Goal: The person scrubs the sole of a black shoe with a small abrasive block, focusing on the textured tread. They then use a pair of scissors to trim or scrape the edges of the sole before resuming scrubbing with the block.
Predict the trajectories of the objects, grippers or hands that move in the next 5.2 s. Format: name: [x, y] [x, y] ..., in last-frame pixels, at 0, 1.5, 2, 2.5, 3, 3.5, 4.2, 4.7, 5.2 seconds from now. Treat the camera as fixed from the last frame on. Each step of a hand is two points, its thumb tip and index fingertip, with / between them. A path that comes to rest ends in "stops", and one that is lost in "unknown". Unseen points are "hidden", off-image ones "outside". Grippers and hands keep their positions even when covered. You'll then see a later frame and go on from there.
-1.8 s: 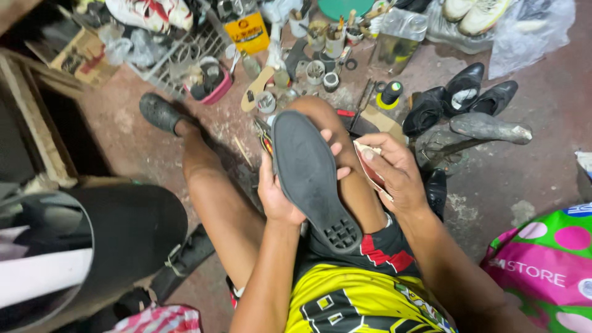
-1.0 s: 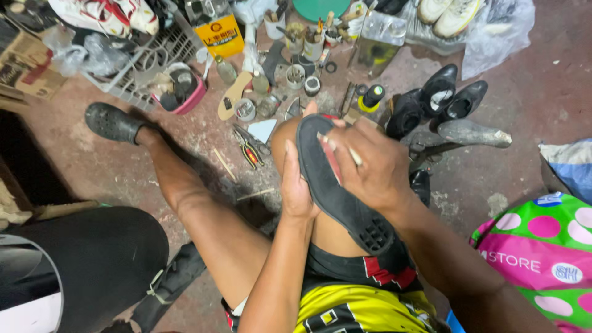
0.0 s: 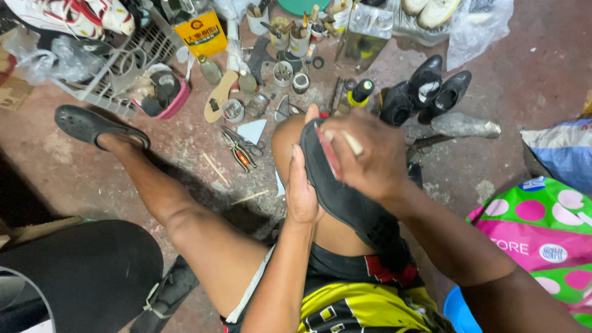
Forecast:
black rubber shoe sole: [342, 194] [347, 199] [339, 199] [318, 184] [304, 157] [310, 152] [306, 155] [316, 149] [326, 158]
red sandpaper piece: [333, 153] [335, 170] [332, 182] [379, 203] [348, 207] [305, 174] [328, 183] [313, 176] [315, 164]
left hand: [294, 141]/[312, 110] [301, 149]/[329, 124] [289, 142]/[320, 110] [253, 141]/[279, 108] [248, 152]/[297, 106] [265, 141]/[314, 115] [261, 140]/[311, 111] [274, 140]/[324, 116] [283, 140]/[319, 135]
right hand: [330, 141]/[323, 133] [332, 151]/[324, 143] [331, 175]/[323, 171] [372, 195]/[370, 189] [346, 189]/[345, 184] [304, 166]/[294, 154] [324, 173]/[315, 164] [313, 161]/[303, 153] [315, 148]/[306, 141]

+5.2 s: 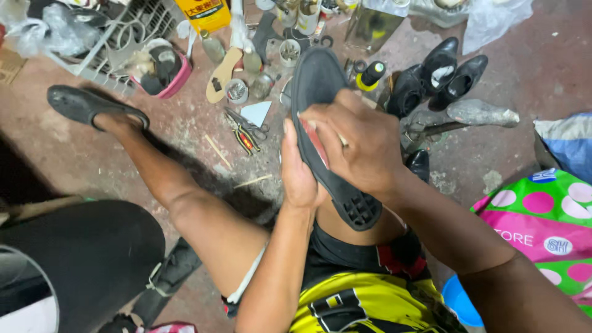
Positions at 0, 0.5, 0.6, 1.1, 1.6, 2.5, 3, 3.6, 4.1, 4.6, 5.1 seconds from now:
black rubber shoe sole: [328, 137] [311, 126] [313, 123] [306, 120] [299, 120] [294, 120] [299, 120] [294, 127] [296, 120] [289, 130] [292, 132]
red sandpaper piece: [318, 143] [321, 156] [302, 148] [305, 162] [319, 183] [317, 182] [303, 158] [316, 190] [312, 183] [325, 162] [335, 163]
left hand: [283, 116]/[322, 112] [259, 108]/[322, 84] [257, 108]/[321, 82] [249, 110]/[311, 80] [244, 107]/[302, 74] [241, 115]/[298, 80] [244, 115]/[301, 81] [234, 116]/[293, 78] [241, 117]/[300, 83] [233, 126]/[286, 83] [237, 123]/[286, 78]
right hand: [320, 126]/[310, 118] [315, 142]/[307, 129] [302, 143]/[295, 129] [302, 160]/[295, 143] [316, 173]/[310, 160] [311, 173]/[304, 162] [299, 148]/[294, 136] [307, 177]/[299, 166] [309, 174]/[300, 166] [317, 145]/[313, 136] [328, 144]/[320, 123]

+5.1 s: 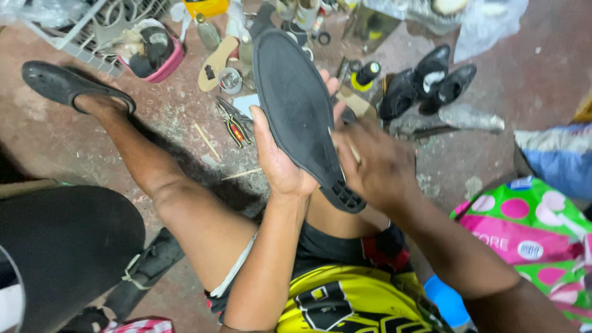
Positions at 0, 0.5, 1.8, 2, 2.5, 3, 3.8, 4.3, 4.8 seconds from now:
black rubber shoe sole: [302, 122] [308, 120] [309, 125] [291, 116] [299, 109] [288, 107] [282, 103] [301, 99] [288, 100]
red sandpaper piece: [344, 155] [337, 119] [362, 67] [343, 133] [329, 138] [339, 193] [308, 171] [310, 153] [310, 194]
left hand: [249, 108]/[300, 68] [257, 106]/[317, 76] [254, 100]/[311, 72] [235, 93]/[293, 65] [245, 85]/[300, 58] [237, 100]/[283, 62] [246, 127]/[301, 109] [260, 119]/[306, 134] [246, 108]/[315, 102]
right hand: [338, 136]/[333, 115] [331, 109]/[333, 99] [350, 44]/[351, 46] [327, 116]/[330, 107] [329, 129]/[326, 116] [334, 180]/[335, 173] [305, 164]/[299, 155] [305, 133]/[298, 123] [307, 189]/[297, 178]

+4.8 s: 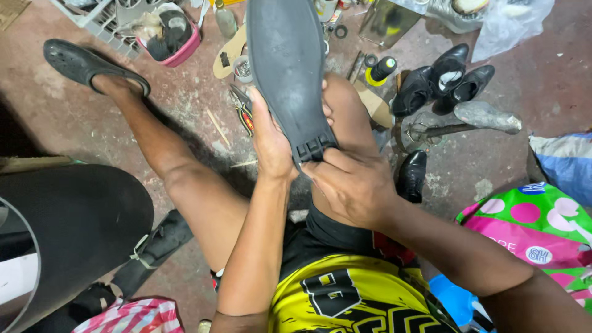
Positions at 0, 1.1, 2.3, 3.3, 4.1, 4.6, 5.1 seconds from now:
black rubber shoe sole: [290, 79] [240, 75] [289, 72] [289, 72] [262, 60] [266, 61] [223, 33]
red sandpaper piece: [313, 176] [314, 190] [325, 119] [326, 136] [373, 141] [362, 151] [362, 161]
left hand: [247, 87]/[318, 81] [197, 105]/[260, 76] [256, 97]/[318, 106] [250, 99]/[304, 85] [215, 94]/[290, 65] [214, 93]/[295, 64] [171, 94]/[254, 24]
right hand: [310, 171]/[300, 159] [307, 180]/[299, 171] [324, 108]/[320, 98] [321, 129]/[314, 120] [364, 114]/[361, 109] [351, 126]/[345, 124] [354, 139]/[334, 123]

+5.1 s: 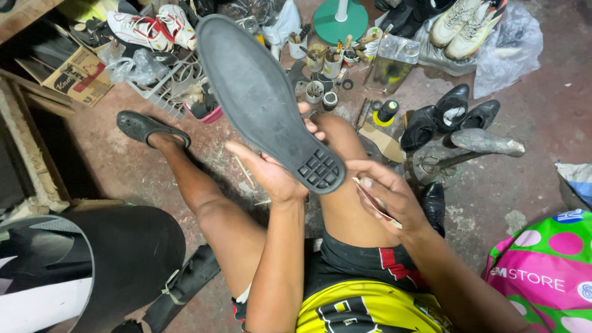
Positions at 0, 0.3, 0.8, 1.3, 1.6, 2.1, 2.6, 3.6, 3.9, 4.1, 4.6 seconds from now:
black rubber shoe sole: [263, 106] [231, 130] [317, 233] [323, 208] [337, 209] [340, 204] [333, 197] [336, 196] [340, 198] [341, 193] [332, 202]
red sandpaper piece: [375, 203] [353, 209] [370, 180] [335, 202] [326, 187] [334, 182] [366, 165] [353, 177] [352, 171] [352, 165] [341, 156]
left hand: [225, 147]/[284, 100] [219, 173]/[265, 122] [307, 183]/[326, 148] [271, 156]/[298, 134] [287, 154]/[318, 138] [293, 153]/[323, 137] [276, 158]/[304, 138] [287, 157]/[315, 138] [291, 156]/[319, 139] [297, 156]/[320, 137] [282, 153]/[308, 136]
right hand: [366, 182]/[349, 170] [337, 182]/[318, 175] [343, 164]/[332, 167] [326, 192]/[328, 182] [318, 175]/[320, 168] [324, 174]/[324, 167] [353, 144]/[359, 138] [342, 166]/[346, 159] [342, 161]/[347, 155] [343, 156]/[347, 151] [331, 140]/[338, 134]

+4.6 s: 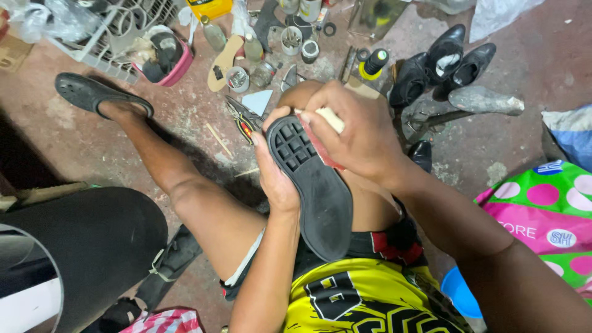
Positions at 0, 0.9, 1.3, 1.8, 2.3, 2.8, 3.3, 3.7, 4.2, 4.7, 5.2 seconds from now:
black rubber shoe sole: [315, 187] [327, 197] [303, 184] [288, 183] [309, 180] [311, 186] [308, 194] [312, 208] [309, 216] [302, 200] [281, 156]
red sandpaper piece: [324, 137] [314, 155] [338, 157] [359, 170] [323, 147] [302, 156] [325, 126] [329, 130] [322, 144] [303, 126] [263, 121]
left hand: [251, 134]/[282, 109] [263, 139]/[292, 113] [229, 137]/[267, 109] [210, 137]/[242, 109] [241, 134]/[277, 103] [243, 133]/[272, 104] [299, 145]/[287, 117] [298, 165]/[292, 126] [313, 164]/[304, 147] [292, 144]/[282, 135] [202, 102]/[231, 89]
right hand: [311, 118]/[319, 110] [301, 139]/[301, 132] [323, 140]/[323, 137] [346, 155]/[345, 145] [311, 120]/[317, 117] [281, 124]/[285, 119] [329, 118]/[325, 90] [330, 117]/[344, 91] [323, 133]/[326, 114] [293, 166]/[295, 97] [257, 122]/[253, 96]

